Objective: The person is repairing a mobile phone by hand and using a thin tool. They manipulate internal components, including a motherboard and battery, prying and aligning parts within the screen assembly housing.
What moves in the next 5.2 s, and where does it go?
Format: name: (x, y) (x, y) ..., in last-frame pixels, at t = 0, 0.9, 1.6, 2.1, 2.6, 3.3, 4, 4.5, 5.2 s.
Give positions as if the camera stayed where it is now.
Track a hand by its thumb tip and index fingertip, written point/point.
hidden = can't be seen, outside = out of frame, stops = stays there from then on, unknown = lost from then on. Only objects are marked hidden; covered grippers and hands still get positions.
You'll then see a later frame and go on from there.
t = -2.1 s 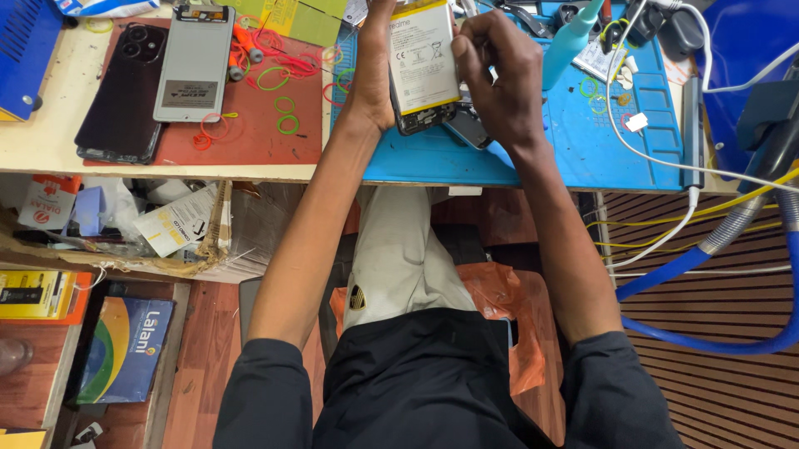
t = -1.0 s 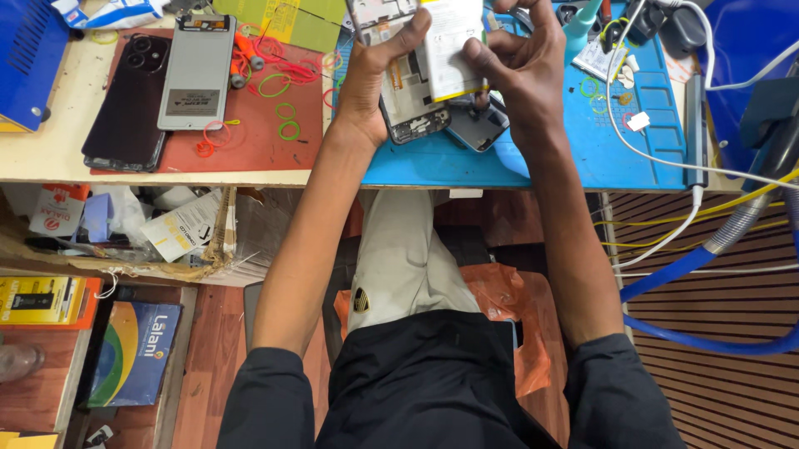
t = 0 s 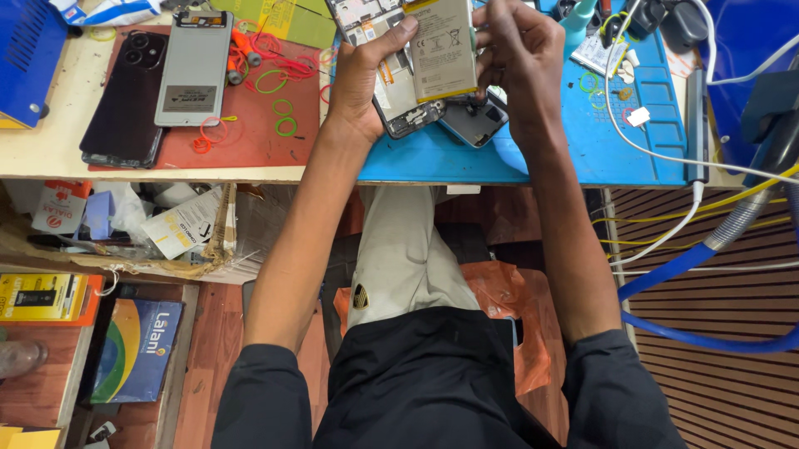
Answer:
opened phone housing: (390, 62) (410, 69) (406, 69) (403, 68) (378, 55) (400, 63) (415, 75) stops
white battery with yellow edges: (443, 46) (450, 31) (441, 38) (450, 29) (478, 20) (475, 82) stops
left hand: (408, 28)/(414, 10) (424, 47)/(427, 8) (400, 15)/(425, 10) (401, 13)/(427, 11) (283, 4)/outside outside (363, 3)/(441, 14) (371, 9)/(452, 23) (361, 10)/(439, 22)
right hand: (496, 8)/(474, 29) (449, 62)/(455, 31) (552, 2)/(497, 4) (447, 44)/(463, 26) (506, 13)/(499, 3) (489, 21)/(496, 4) (442, 60)/(447, 48) stops

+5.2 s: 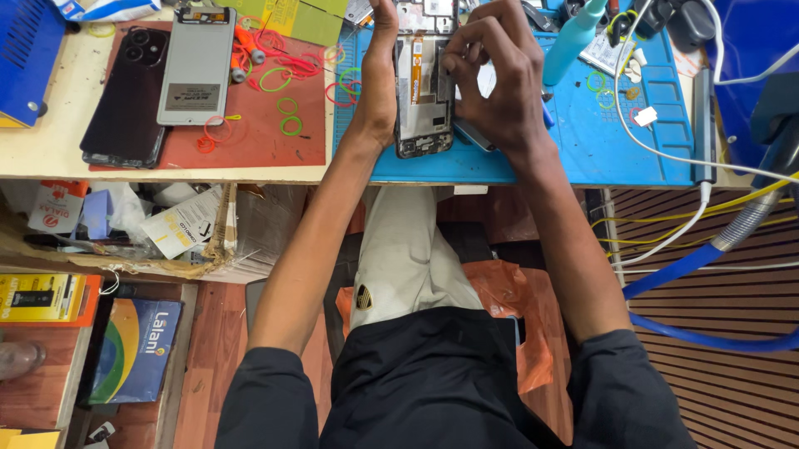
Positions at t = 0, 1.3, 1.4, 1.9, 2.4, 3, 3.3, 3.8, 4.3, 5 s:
left hand: (372, 7)/(450, 20) outside outside (371, 9)/(460, 27) (371, 12)/(452, 15) (373, 12)/(460, 20) (366, 11)/(455, 17) (383, 18)/(461, 24) (387, 15)/(448, 7) (362, 6)/(455, 9)
right hand: (449, 58)/(461, 52) (449, 62)/(456, 47) (446, 61)/(455, 35) (452, 56)/(455, 40) (444, 61)/(450, 47) (445, 72)/(447, 55) (445, 68)/(445, 46) (443, 67)/(446, 49) (446, 70)/(449, 53) (443, 61)/(446, 45)

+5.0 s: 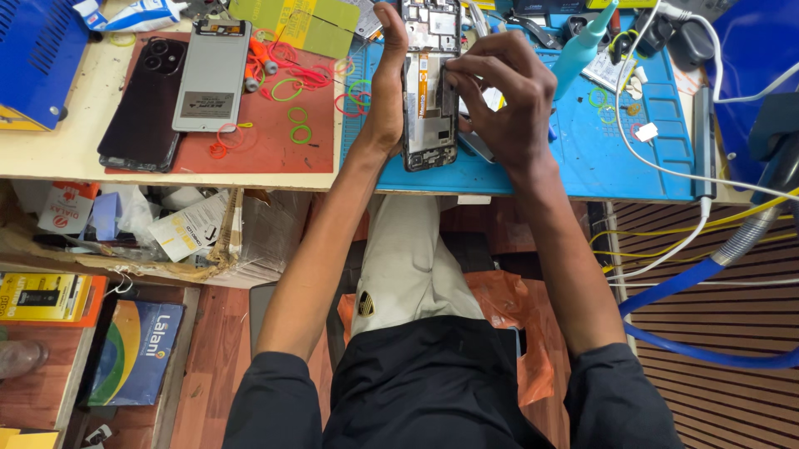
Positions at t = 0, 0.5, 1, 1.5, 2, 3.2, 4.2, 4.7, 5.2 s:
left hand: (373, 23)/(461, 26) (378, 15)/(429, 5) (354, 13)/(452, 31) (354, 17)/(442, 26) (348, 20)/(434, 24) (390, 40)/(407, 9) (388, 47)/(406, 14) (392, 44)/(409, 13) (398, 39)/(404, 3)
right hand: (449, 75)/(452, 60) (457, 69)/(462, 59) (467, 63)/(473, 53) (511, 31)/(514, 33) (503, 41)/(516, 46) (423, 100)/(429, 85) (424, 109)/(428, 94) (423, 101)/(429, 88) (431, 99)/(437, 84)

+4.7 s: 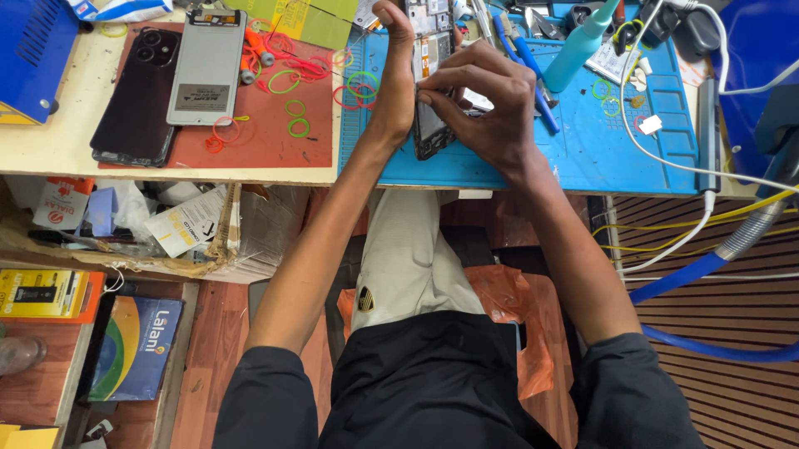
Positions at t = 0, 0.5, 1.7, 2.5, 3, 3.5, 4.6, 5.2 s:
opened phone housing: (432, 70) (435, 70) (427, 70) (409, 54) (421, 115) (431, 85) (598, 245) (599, 229)
grey pen-shaped rotary tool: (708, 133) (708, 133) (708, 133) (708, 133) (708, 133) (708, 133) hidden (724, 215)
white charging cable: (680, 242) (680, 242) (680, 242) (680, 242) (680, 242) (680, 242) hidden (712, 387)
left hand: (391, 33)/(409, 1) (397, 28)/outside (357, 6)/(452, 12) (320, 19)/outside outside/(485, 9) (424, 25)/outside (704, 238)/(695, 246) (709, 196)/(686, 197)
right hand: (423, 93)/(429, 79) (431, 91)/(438, 76) (510, 27)/(524, 25) (494, 39)/(489, 20) (488, 66)/(476, 52) unknown

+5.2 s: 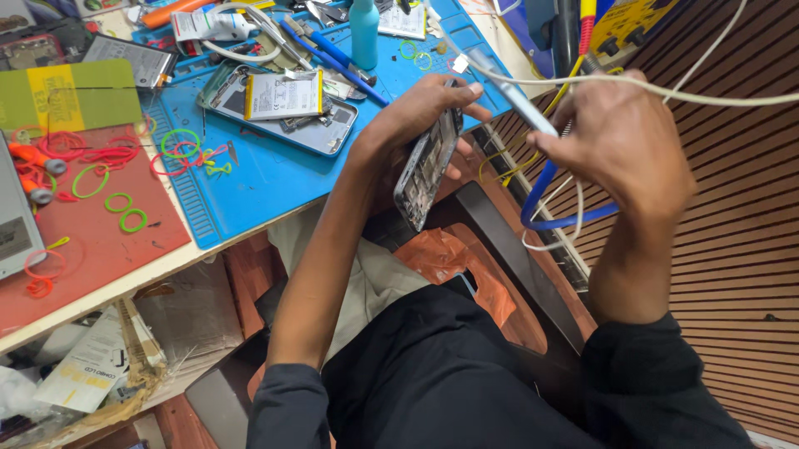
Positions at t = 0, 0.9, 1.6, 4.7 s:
opened phone housing: (428, 160) (254, 146) (263, 121) (252, 118)
grey pen-shaped rotary tool: (514, 95) (269, 56) (215, 27) (205, 33)
white charging cable: (568, 237) (432, 169) (415, 176) (402, 152)
left hand: (481, 89)/(476, 97) (219, 35)/(245, 30) (169, 8)/(204, 14) (162, 9)/(196, 20)
right hand: (537, 138)/(567, 126) (369, 117)/(373, 99) (322, 48)/(323, 33) outside

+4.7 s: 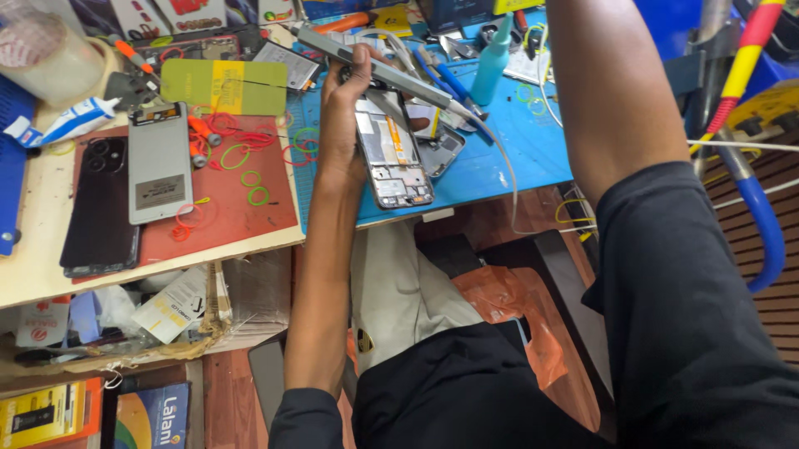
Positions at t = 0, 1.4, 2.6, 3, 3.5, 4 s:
opened phone housing: (391, 143) (369, 161) (364, 172) (386, 171) (388, 181) (374, 156)
grey pen-shaped rotary tool: (377, 69) (335, 90) (336, 90) (371, 88) (444, 78) (513, 53)
white charging cable: (514, 206) (500, 222) (524, 202) (535, 196) (550, 188) (550, 188)
left hand: (359, 47)/(375, 58) (307, 84)/(326, 71) (304, 86)/(328, 71) (334, 86)/(367, 57) (366, 97)/(397, 57) (367, 102)/(386, 87)
right hand: (511, 8)/(512, 1) (420, 117)/(424, 102) (508, 93)/(495, 68) (447, 129)/(468, 73) (449, 88)/(443, 62) (504, 58)/(496, 45)

